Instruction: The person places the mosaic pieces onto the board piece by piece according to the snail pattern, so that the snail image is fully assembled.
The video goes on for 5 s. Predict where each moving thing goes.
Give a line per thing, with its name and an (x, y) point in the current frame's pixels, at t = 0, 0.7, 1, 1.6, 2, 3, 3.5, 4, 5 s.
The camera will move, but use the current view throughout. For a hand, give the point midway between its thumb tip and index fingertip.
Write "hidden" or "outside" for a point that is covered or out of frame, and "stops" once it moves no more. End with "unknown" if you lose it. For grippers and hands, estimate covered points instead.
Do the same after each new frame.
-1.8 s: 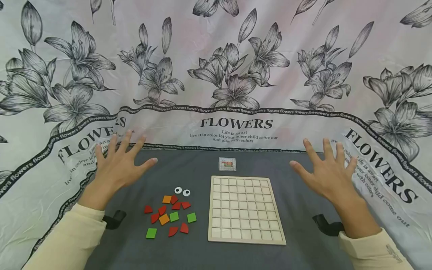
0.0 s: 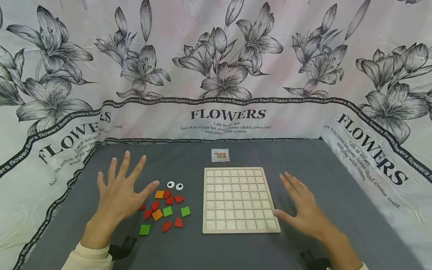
right hand: (279, 192) (270, 205) (267, 211) stops

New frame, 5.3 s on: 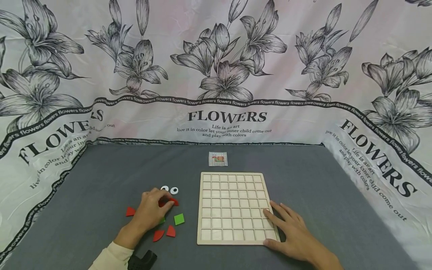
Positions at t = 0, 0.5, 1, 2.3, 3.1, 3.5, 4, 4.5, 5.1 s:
red quarter-circle mosaic piece: (174, 201) (176, 196) (200, 187) (253, 194) stops
left hand: (177, 201) (179, 191) (203, 182) (253, 190) (252, 192) (252, 192) (252, 189) (241, 186) (203, 190)

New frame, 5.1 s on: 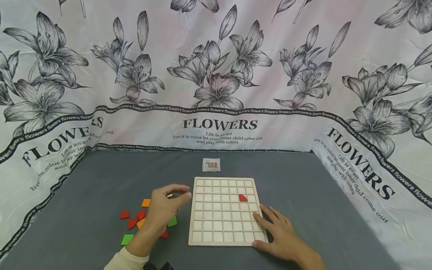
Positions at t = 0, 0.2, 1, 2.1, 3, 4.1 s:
red quarter-circle mosaic piece: (165, 234) (165, 234) (165, 234) (162, 231) (162, 224) (212, 206)
left hand: (194, 191) (184, 197) (170, 219) (171, 229) (172, 222) (220, 206)

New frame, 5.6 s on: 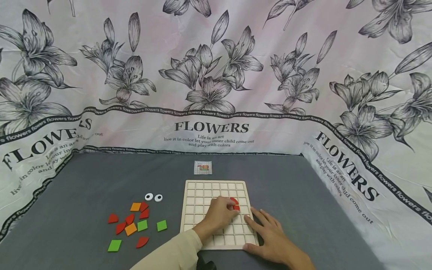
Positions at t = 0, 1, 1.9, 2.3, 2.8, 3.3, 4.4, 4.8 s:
left hand: (241, 209) (237, 208) (231, 200) (210, 207) (175, 211) (142, 215) (136, 226) (136, 227)

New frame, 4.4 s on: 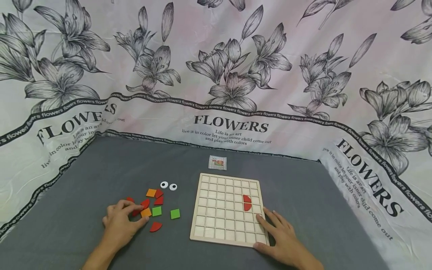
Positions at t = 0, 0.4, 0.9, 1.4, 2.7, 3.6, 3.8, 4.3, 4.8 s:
orange square mosaic piece: (146, 213) (146, 214) (145, 211) (150, 203) (209, 187) (236, 192) (238, 193) (240, 197) (239, 198)
left hand: (152, 213) (152, 214) (151, 210) (155, 203) (213, 187) (240, 191) (242, 192) stops

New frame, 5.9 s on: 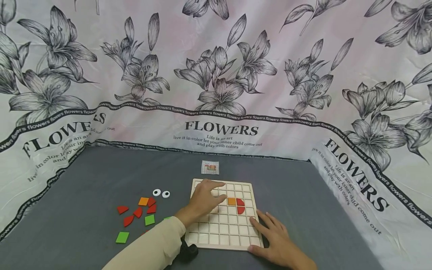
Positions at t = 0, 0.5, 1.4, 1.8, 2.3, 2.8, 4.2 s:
orange square mosaic piece: (143, 201) (143, 201) (143, 201) (143, 201) (143, 201) (144, 201) (185, 188)
left hand: (229, 189) (209, 181) (163, 182) (153, 190) (151, 198) (150, 199) (191, 185)

